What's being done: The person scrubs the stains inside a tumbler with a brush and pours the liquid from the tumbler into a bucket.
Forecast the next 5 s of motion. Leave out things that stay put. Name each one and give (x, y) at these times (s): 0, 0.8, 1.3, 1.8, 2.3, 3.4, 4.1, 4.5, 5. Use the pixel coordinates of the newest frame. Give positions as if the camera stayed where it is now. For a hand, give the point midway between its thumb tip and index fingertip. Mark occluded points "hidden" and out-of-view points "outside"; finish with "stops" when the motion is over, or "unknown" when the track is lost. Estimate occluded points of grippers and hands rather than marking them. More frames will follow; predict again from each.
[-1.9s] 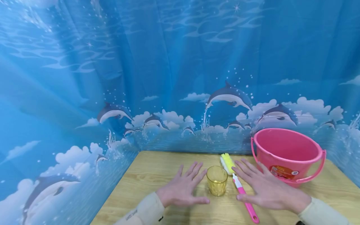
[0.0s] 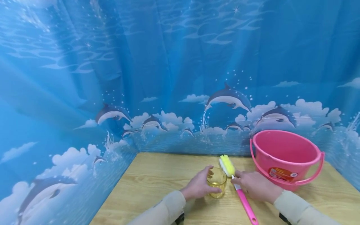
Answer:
sponge brush with pink handle: (236, 184) (237, 185) (236, 181) (237, 172) (241, 158) (224, 162) (217, 163) stops
right hand: (236, 186) (236, 191) (233, 186) (234, 173) (238, 158) (221, 164) (214, 166) (217, 163) (214, 163)

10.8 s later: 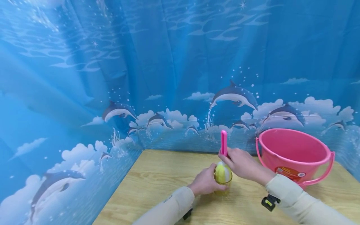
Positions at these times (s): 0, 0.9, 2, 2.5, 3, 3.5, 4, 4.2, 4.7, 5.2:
sponge brush with pink handle: (224, 157) (229, 156) (234, 155) (235, 157) (236, 157) (236, 157) (234, 154) (233, 156) (233, 152) (229, 156)
right hand: (219, 158) (224, 155) (229, 153) (231, 156) (232, 157) (231, 160) (230, 154) (228, 156) (229, 153) (225, 158)

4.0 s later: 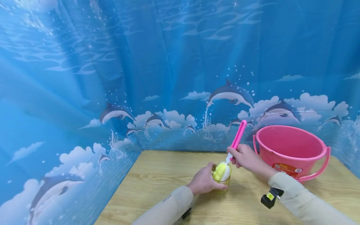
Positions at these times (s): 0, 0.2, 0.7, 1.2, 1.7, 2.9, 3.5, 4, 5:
sponge brush with pink handle: (231, 153) (230, 154) (231, 151) (227, 154) (224, 152) (220, 158) (221, 157) (222, 156) (219, 160)
right hand: (227, 152) (225, 154) (226, 152) (223, 157) (221, 156) (216, 161) (217, 161) (218, 159) (216, 162)

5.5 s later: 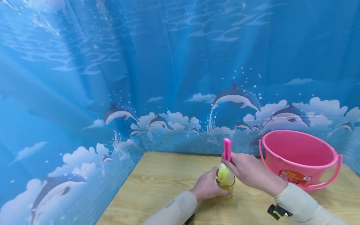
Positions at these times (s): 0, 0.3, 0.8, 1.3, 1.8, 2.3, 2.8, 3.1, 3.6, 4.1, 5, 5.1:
sponge brush with pink handle: (226, 162) (227, 164) (227, 164) (227, 168) (226, 172) (228, 174) (229, 176) (231, 175) (235, 169) (238, 166) (235, 159) (235, 158)
right hand: (222, 163) (223, 166) (223, 166) (223, 168) (223, 174) (224, 176) (225, 176) (227, 174) (230, 168) (231, 169) (229, 161) (229, 160)

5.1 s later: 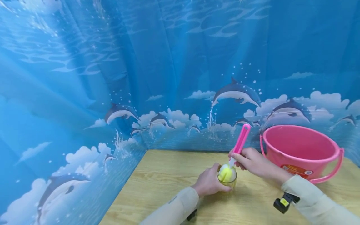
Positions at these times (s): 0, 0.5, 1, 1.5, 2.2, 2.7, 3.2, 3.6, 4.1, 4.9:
sponge brush with pink handle: (235, 154) (233, 151) (230, 149) (229, 150) (223, 155) (224, 155) (232, 150) (231, 153) (235, 158) (239, 165)
right hand: (229, 157) (228, 152) (226, 150) (224, 151) (219, 158) (220, 159) (227, 151) (228, 157) (230, 160) (232, 164)

